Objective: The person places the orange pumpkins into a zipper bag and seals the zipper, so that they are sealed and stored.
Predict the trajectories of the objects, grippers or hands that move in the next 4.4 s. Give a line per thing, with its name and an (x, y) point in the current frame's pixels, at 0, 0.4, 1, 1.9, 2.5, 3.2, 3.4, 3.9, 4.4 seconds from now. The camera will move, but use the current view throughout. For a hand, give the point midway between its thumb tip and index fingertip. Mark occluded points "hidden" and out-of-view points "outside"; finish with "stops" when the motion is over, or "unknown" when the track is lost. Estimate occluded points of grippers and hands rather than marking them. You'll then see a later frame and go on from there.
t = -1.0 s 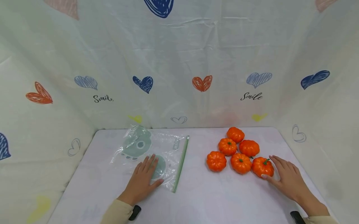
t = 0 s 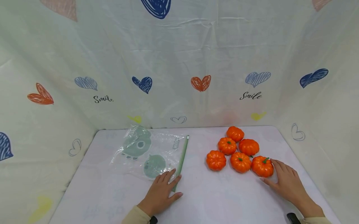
small orange pumpkin: (263, 167) (263, 167) (263, 166) (263, 167) (267, 165) (243, 161) (237, 161) (217, 161) (205, 162)
left hand: (180, 186) (180, 188) (172, 180) (168, 174) (167, 173) (167, 171) stops
right hand: (268, 173) (267, 173) (267, 171) (267, 172) (271, 170) (247, 164) (238, 163) (218, 164) (205, 165)

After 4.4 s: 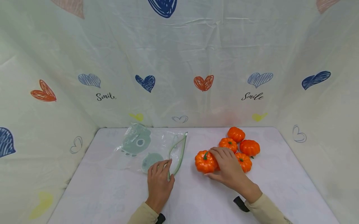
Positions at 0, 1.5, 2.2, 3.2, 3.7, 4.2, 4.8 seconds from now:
small orange pumpkin: (206, 162) (177, 163) (174, 163) (166, 163) stops
right hand: (206, 165) (176, 165) (175, 166) (186, 164) (215, 163) (237, 164) (244, 166)

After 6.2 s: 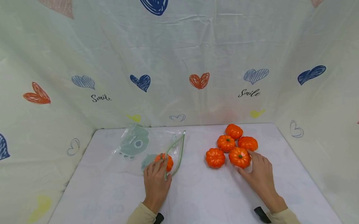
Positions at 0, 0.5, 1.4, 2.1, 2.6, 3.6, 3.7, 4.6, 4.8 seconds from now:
small orange pumpkin: (240, 157) (226, 157) (195, 161) (181, 163) (177, 163) (169, 163) (169, 163) (161, 163) (161, 163)
right hand: (243, 163) (229, 160) (196, 165) (181, 167) (176, 166) (168, 165) (169, 164) (170, 164) (179, 164)

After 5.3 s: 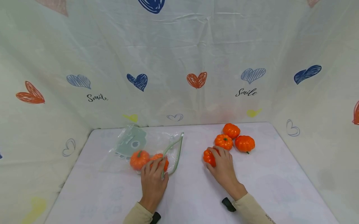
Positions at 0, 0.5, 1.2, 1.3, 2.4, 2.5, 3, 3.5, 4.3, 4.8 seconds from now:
small orange pumpkin: (211, 157) (212, 157) (211, 157) (211, 157) (187, 162) (186, 162) (174, 165) (169, 163) (161, 163) (161, 164)
right hand: (206, 158) (212, 159) (210, 159) (210, 159) (187, 165) (185, 165) (173, 168) (168, 166) (163, 166) (168, 168)

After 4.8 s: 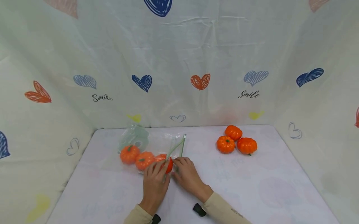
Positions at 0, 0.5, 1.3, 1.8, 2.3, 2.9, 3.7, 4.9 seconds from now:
small orange pumpkin: (247, 146) (247, 146) (247, 146) (247, 146) (247, 146) (247, 146) (247, 147) (222, 161)
right hand: (170, 168) (178, 167) (230, 161) (244, 157) (251, 152) (250, 149) (249, 150) (223, 165)

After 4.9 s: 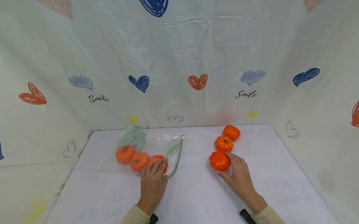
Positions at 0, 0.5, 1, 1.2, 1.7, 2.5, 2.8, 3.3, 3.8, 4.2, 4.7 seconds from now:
small orange pumpkin: (220, 161) (201, 164) (188, 164) (183, 164) (175, 164) (167, 159) (167, 158) (168, 155) (166, 152) stops
right hand: (221, 165) (202, 168) (188, 167) (183, 168) (174, 167) (168, 162) (168, 160) (170, 159) (173, 156) (194, 151) (220, 147)

